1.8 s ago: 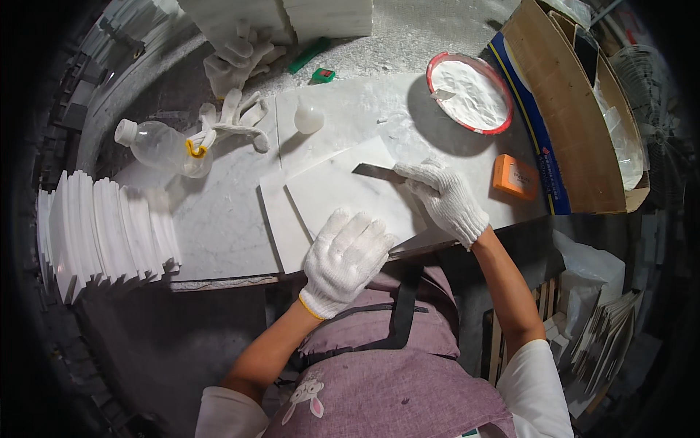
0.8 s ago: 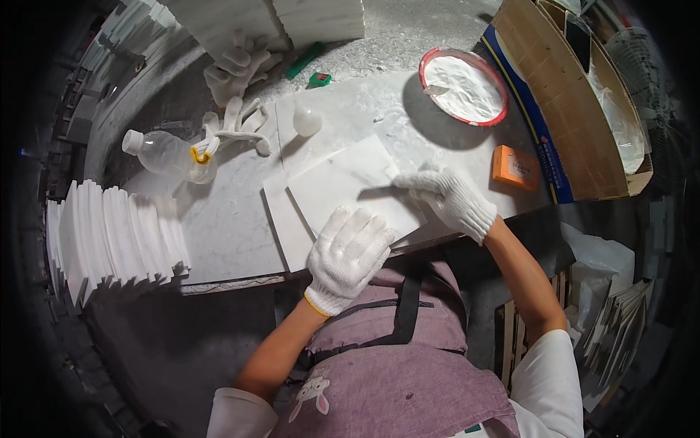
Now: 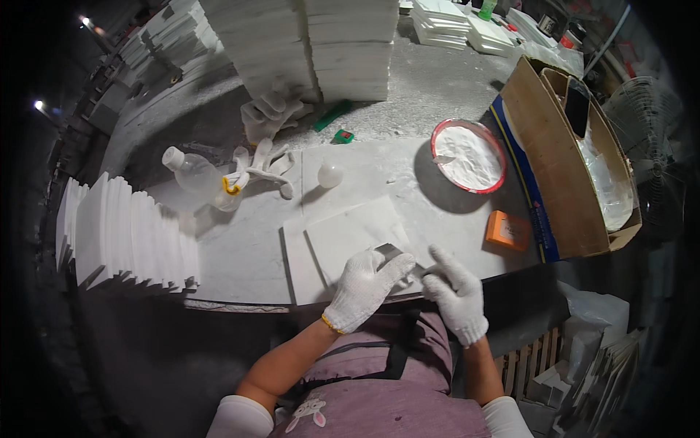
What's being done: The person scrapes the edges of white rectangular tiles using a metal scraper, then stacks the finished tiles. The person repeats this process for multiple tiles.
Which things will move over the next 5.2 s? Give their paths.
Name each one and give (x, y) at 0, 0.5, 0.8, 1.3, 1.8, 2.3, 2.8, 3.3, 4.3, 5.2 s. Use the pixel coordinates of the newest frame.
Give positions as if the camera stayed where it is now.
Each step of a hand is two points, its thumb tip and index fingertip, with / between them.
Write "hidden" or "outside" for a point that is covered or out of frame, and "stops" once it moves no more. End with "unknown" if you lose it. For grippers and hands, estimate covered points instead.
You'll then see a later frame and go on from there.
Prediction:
metal scraper blade: (400, 258) (451, 259) (393, 221) (391, 236) (414, 244) (446, 226) (431, 226) (416, 231) (445, 247) (439, 240)
left hand: (406, 259)/(410, 259) (404, 300)/(403, 274) (393, 297)/(404, 278) (390, 295)/(399, 280) (393, 294)/(402, 276) (388, 292)/(400, 273) (421, 275)/(411, 247) (413, 259)/(413, 251) (419, 272)/(420, 266) (415, 264)/(416, 264)
right hand: (426, 280)/(429, 251) (453, 276)/(451, 266) (412, 230)/(403, 215) (414, 242)/(400, 228) (437, 257)/(424, 238) (454, 247)/(449, 228) (433, 256)/(434, 233) (425, 262)/(416, 246) (462, 236)/(451, 240) (435, 250)/(429, 250)

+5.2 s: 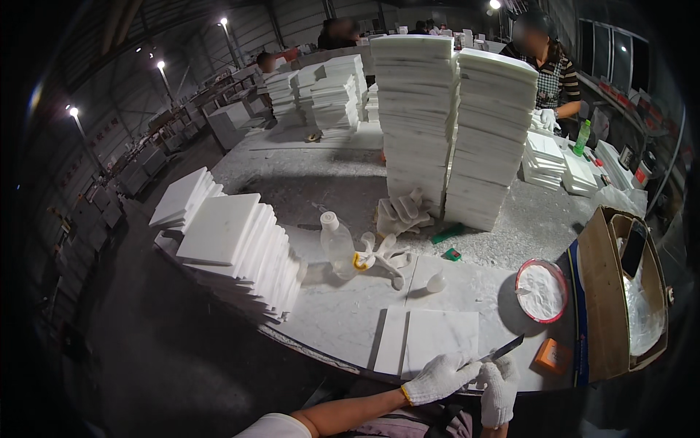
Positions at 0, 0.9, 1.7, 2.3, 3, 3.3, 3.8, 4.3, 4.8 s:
metal scraper blade: (501, 351) (497, 354) (473, 330) (483, 332) (489, 341) (494, 342) (512, 357) (529, 370) (462, 369)
left hand: (477, 365)/(476, 367) (479, 368)/(474, 376) (456, 347)/(454, 354) (460, 360)/(461, 359) (468, 356)/(468, 357) (468, 359)/(468, 357) (469, 365)/(472, 348) (447, 398)/(459, 384) (438, 383)/(453, 377)
right hand: (495, 358)/(489, 359) (511, 353)/(507, 350) (524, 354)/(519, 352) (477, 338)/(469, 347) (482, 340)/(476, 346) (484, 340)/(473, 348) (510, 350)/(501, 345) (513, 373)/(510, 362) (469, 376)/(470, 367)

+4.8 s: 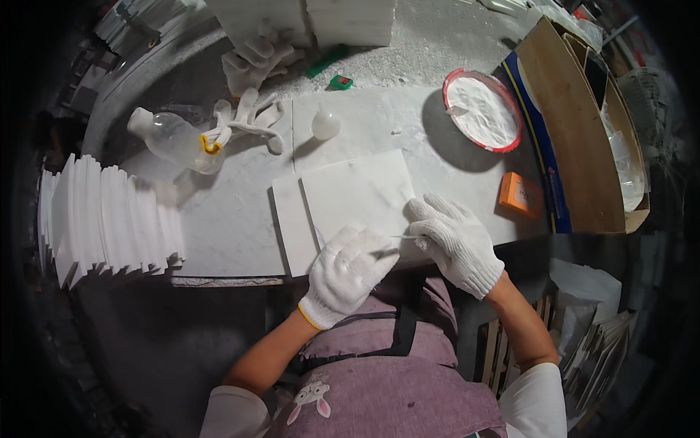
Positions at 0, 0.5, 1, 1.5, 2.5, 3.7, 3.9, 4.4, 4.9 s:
metal scraper blade: (407, 237) (465, 229) (443, 200) (439, 207) (427, 223) (445, 184) (463, 188) (392, 180) (292, 173)
white marble tile: (362, 206) (362, 205) (374, 203) (371, 192) (364, 201) (357, 194) (362, 194) (330, 208) (317, 209)
left hand: (383, 263)/(398, 253) (384, 273)/(393, 248) (397, 251)/(400, 235) (404, 248)/(400, 231) (399, 254)/(395, 239) (412, 262)/(388, 215) (407, 241)/(396, 203) (357, 249)/(316, 223) (343, 251)/(303, 222)
right hand: (420, 243)/(417, 231) (452, 247)/(442, 242) (447, 217)/(439, 198) (440, 224)/(428, 194) (434, 229)/(420, 205) (447, 204)/(435, 201) (455, 215)/(435, 213) (424, 207)/(407, 185) (338, 194)/(311, 156)

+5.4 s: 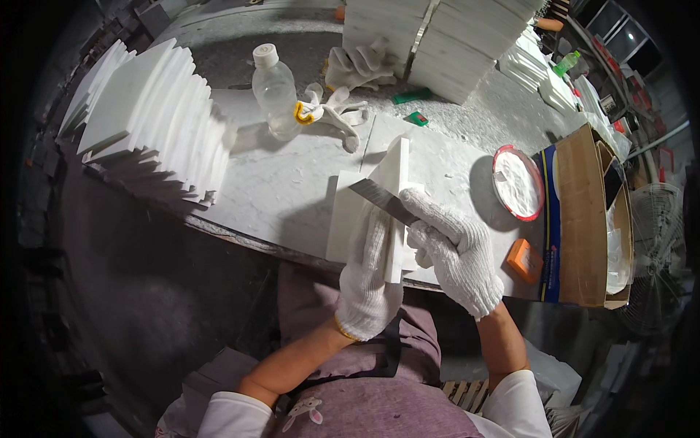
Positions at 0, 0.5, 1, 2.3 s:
metal scraper blade: (385, 200) (393, 178) (384, 199) (433, 217)
white marble tile: (395, 208) (403, 205) (396, 206) (411, 242)
left hand: (392, 257)/(390, 217) (398, 250)/(393, 216) (398, 248)/(386, 215) (387, 239)/(397, 226)
right hand: (414, 232)/(404, 199) (424, 219)/(415, 186) (418, 229)/(408, 193) (441, 244)/(448, 219)

